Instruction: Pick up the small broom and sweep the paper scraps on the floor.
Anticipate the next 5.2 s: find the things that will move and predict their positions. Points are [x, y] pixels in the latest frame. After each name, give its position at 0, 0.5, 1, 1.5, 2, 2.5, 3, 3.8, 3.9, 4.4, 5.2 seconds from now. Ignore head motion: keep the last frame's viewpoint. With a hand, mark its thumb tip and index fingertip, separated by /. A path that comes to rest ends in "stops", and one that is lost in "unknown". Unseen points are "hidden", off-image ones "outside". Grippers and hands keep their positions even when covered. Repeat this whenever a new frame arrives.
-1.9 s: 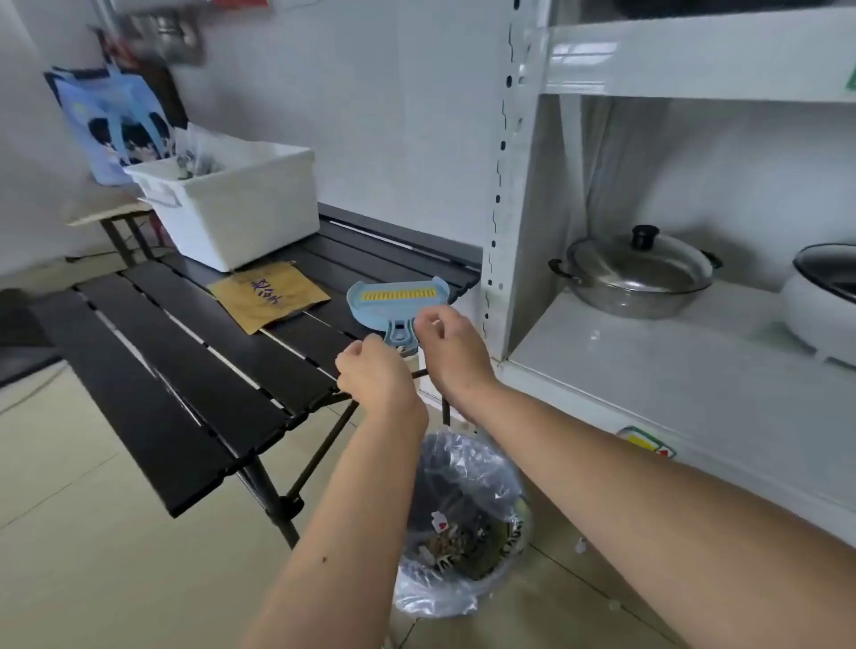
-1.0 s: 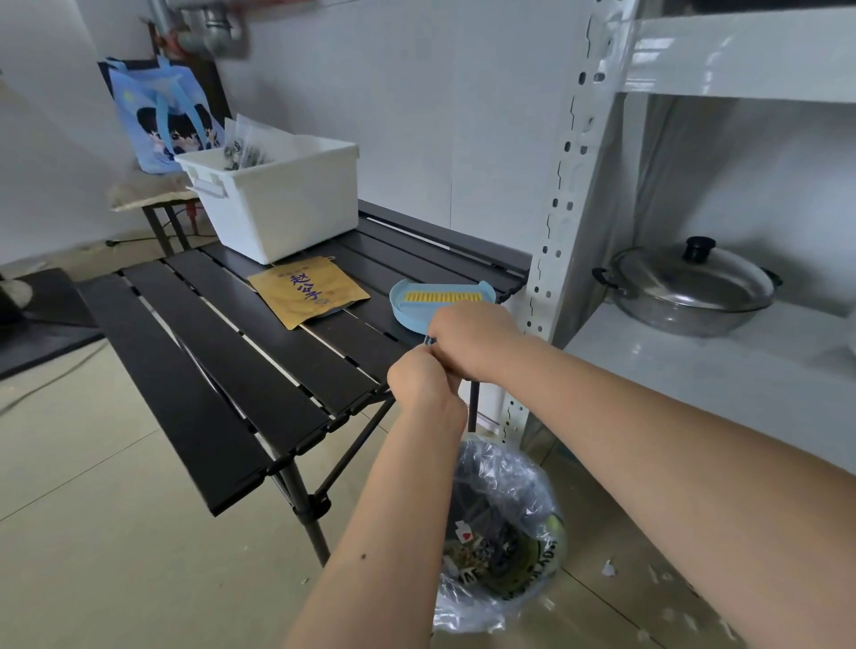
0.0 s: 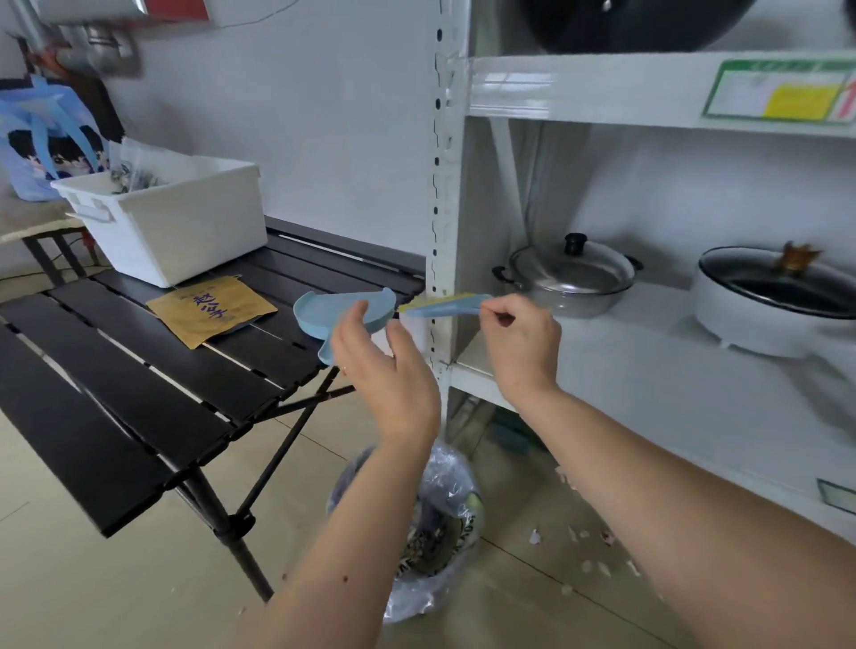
small blue broom with yellow bristles: [445, 305] [546, 376] [633, 445] [611, 505] [611, 495] [591, 488] [570, 472] [545, 515] [536, 524] [625, 572] [603, 586]
left hand: [384, 324]/[362, 298] [561, 387]/[585, 398] [608, 409]/[571, 417] [596, 412]/[585, 383] [580, 408]/[563, 390] [575, 410]/[564, 390] [573, 410]/[564, 389] [574, 409]/[564, 389] [574, 409]/[564, 389] [573, 407]/[562, 389] [653, 433]/[675, 416]
right hand: [494, 310]/[481, 311] [573, 421]/[575, 398] [646, 485]/[635, 481] [644, 546]/[635, 536] [627, 525]/[627, 528] [614, 510]/[609, 515] [588, 482]/[592, 483] [568, 522]/[561, 506] [558, 528]/[552, 520] [666, 581]/[640, 558] [638, 592]/[616, 571]

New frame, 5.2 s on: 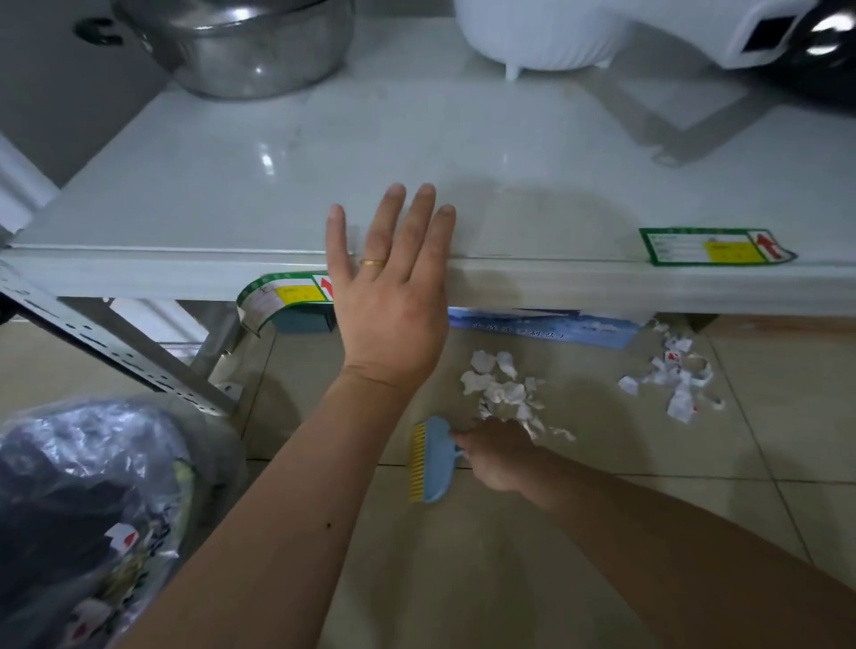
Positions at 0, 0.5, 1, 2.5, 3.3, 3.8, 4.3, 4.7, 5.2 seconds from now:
small blue broom with yellow bristles: [433, 459] [506, 414] [480, 384] [598, 385] [647, 367] [724, 341] [702, 337] [709, 332] [684, 338]
pile of white paper scraps: [506, 392] [526, 400] [516, 430] [606, 435] [632, 417] stops
left hand: [406, 249]/[431, 204] [525, 226]/[503, 198] [522, 234]/[506, 187] [770, 186]/[722, 150] [788, 198]/[720, 149] outside/[805, 180] outside/[795, 182] outside/[798, 186] outside/[778, 215]
right hand: [472, 446]/[449, 429] [546, 412]/[524, 384] [503, 372]/[494, 356] [643, 397]/[623, 375] [688, 384]/[674, 376] [760, 349]/[742, 354] [714, 348]/[706, 346] [699, 339]/[688, 329] [682, 359]/[675, 356]

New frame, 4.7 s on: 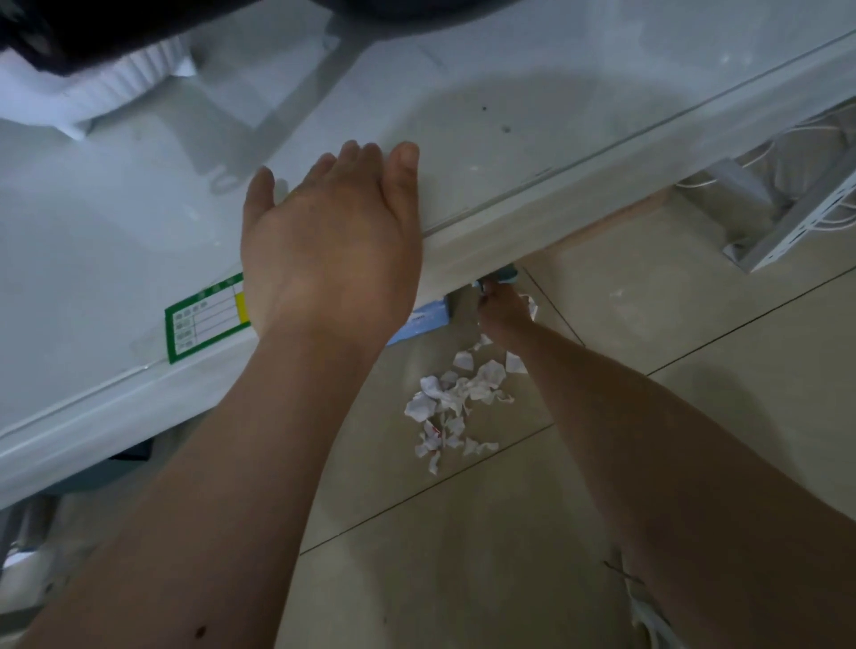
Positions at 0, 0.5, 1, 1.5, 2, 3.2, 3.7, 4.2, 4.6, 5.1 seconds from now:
small blue broom with yellow bristles: [499, 277] [483, 292] [521, 292] [507, 344] [452, 392] [408, 404] [491, 379] [530, 401] [524, 394] [524, 394]
pile of white paper scraps: [455, 405] [455, 405] [455, 405] [447, 413] [413, 447] [376, 464] [405, 456] stops
left hand: [395, 148]/[370, 149] [395, 147]/[369, 191] [387, 148]/[364, 167] [388, 152]/[371, 183] [363, 174]/[359, 177] [164, 344]/[169, 295] [159, 337]/[159, 285] [153, 335]/[154, 280] [139, 336]/[160, 290] outside
right hand: [489, 291]/[485, 281] [485, 318]/[486, 313] [525, 327]/[524, 313] [490, 370]/[491, 361] [441, 432]/[442, 421] [388, 446]/[394, 433] [470, 431]/[478, 405] [507, 465]/[516, 453] [489, 470]/[495, 447] [347, 489]/[355, 440]

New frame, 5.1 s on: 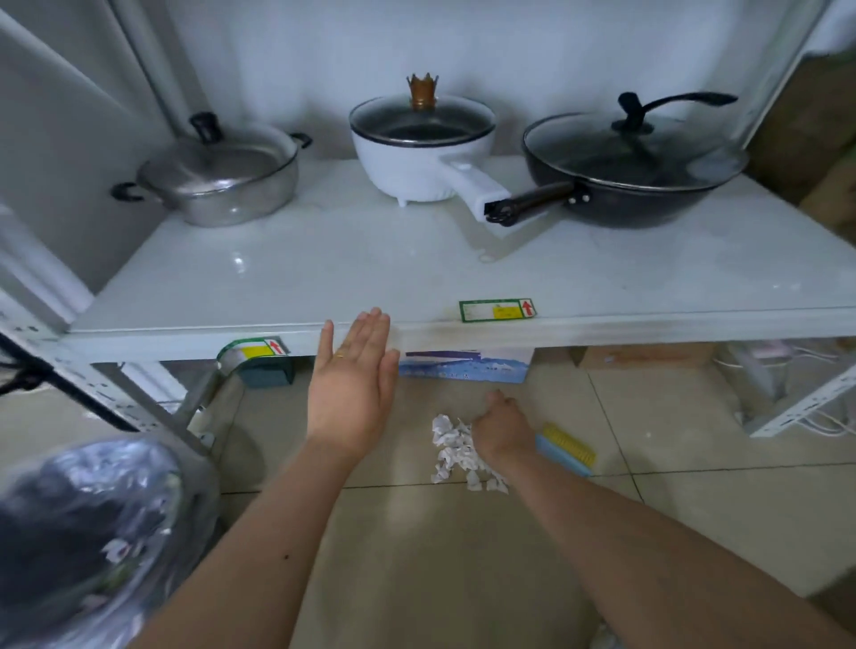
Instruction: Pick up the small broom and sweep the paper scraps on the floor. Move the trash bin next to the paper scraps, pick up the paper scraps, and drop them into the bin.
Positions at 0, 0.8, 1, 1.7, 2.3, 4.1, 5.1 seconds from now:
gray trash bin with clear liner: [94, 535] [94, 535] [139, 535] [260, 476] [353, 436] [341, 430] [341, 430]
pile of white paper scraps: [459, 452] [459, 452] [459, 452] [459, 452] [459, 452] [468, 444] [407, 375]
left hand: [389, 349]/[380, 325] outside outside [153, 530]/[145, 516] [326, 436]/[306, 405] [473, 447]/[468, 444] [396, 392]/[400, 383]
right hand: [486, 417]/[487, 402] [123, 504]/[135, 473] [135, 520]/[148, 465] [297, 466]/[318, 432] [426, 410]/[441, 405] [473, 455]/[477, 449] [423, 387]/[412, 373]

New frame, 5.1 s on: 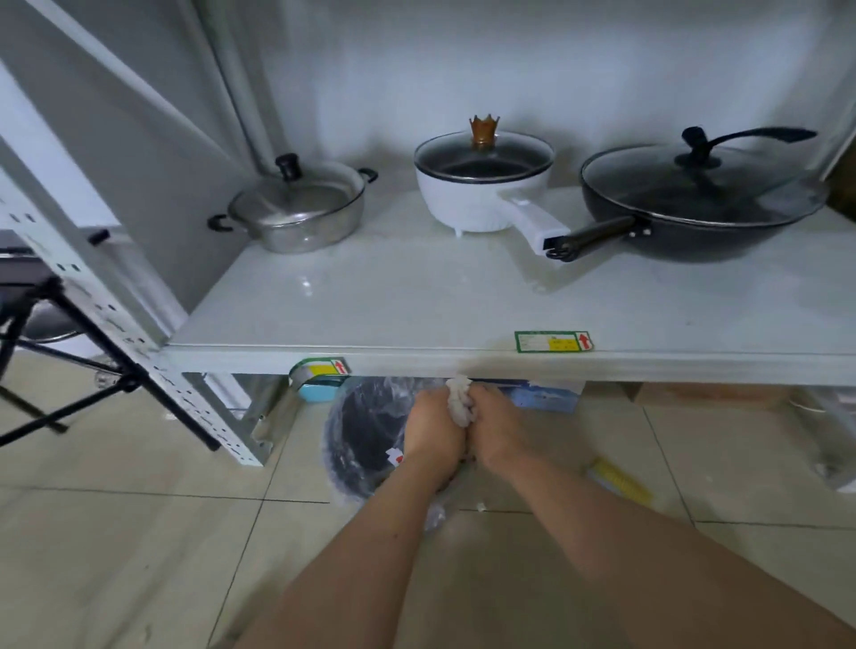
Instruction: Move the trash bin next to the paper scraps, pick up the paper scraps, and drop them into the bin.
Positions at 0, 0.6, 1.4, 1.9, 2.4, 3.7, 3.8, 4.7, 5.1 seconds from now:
pile of white paper scraps: [460, 401] [408, 453] stops
small clump of white paper scraps: hidden [523, 466] [523, 466] [523, 466] [523, 466] [534, 460] [536, 452] hidden hidden
left hand: [451, 418]/[454, 409] [402, 458]/[389, 406] [525, 460]/[515, 410] [508, 508]/[497, 472] [497, 505]/[495, 494] [527, 461]/[537, 465] [526, 453]/[533, 457] [411, 445]/[388, 392] [420, 436]/[406, 402]
right hand: [477, 415]/[466, 400] [428, 442]/[424, 402] [529, 452]/[531, 412] [552, 492]/[554, 458] [544, 506]/[549, 485] [543, 458]/[539, 464] [545, 451]/[541, 454] [426, 436]/[417, 432] [447, 428]/[425, 408]

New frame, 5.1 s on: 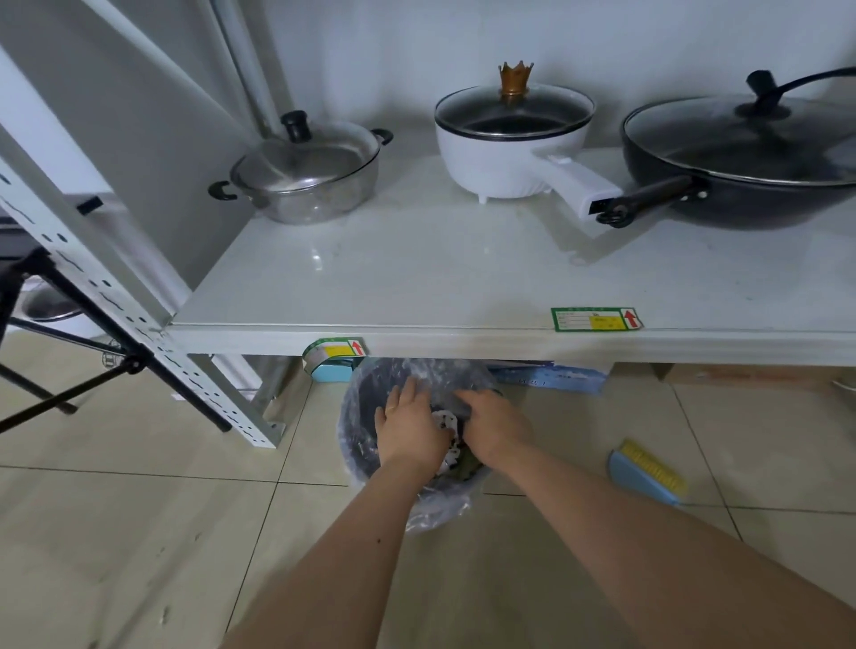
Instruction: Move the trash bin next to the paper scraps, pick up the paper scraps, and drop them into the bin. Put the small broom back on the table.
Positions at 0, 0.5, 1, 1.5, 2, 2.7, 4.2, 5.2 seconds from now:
gray trash bin with clear liner: [417, 439] [417, 439] [417, 439] [417, 439] [385, 430] [307, 444] [203, 505] [203, 505]
left hand: [446, 421]/[430, 385] [507, 426]/[488, 363] [566, 474]/[567, 443] [402, 499]/[410, 492] [374, 477]/[364, 474] [273, 514]/[270, 510] [309, 469]/[305, 492] [549, 421]/[526, 425]
right hand: [476, 414]/[451, 391] [530, 413]/[523, 382] [600, 472]/[591, 443] [521, 419]/[508, 425] [442, 438]/[453, 425] [350, 460]/[363, 443] [369, 438]/[389, 425] [611, 490]/[622, 478]

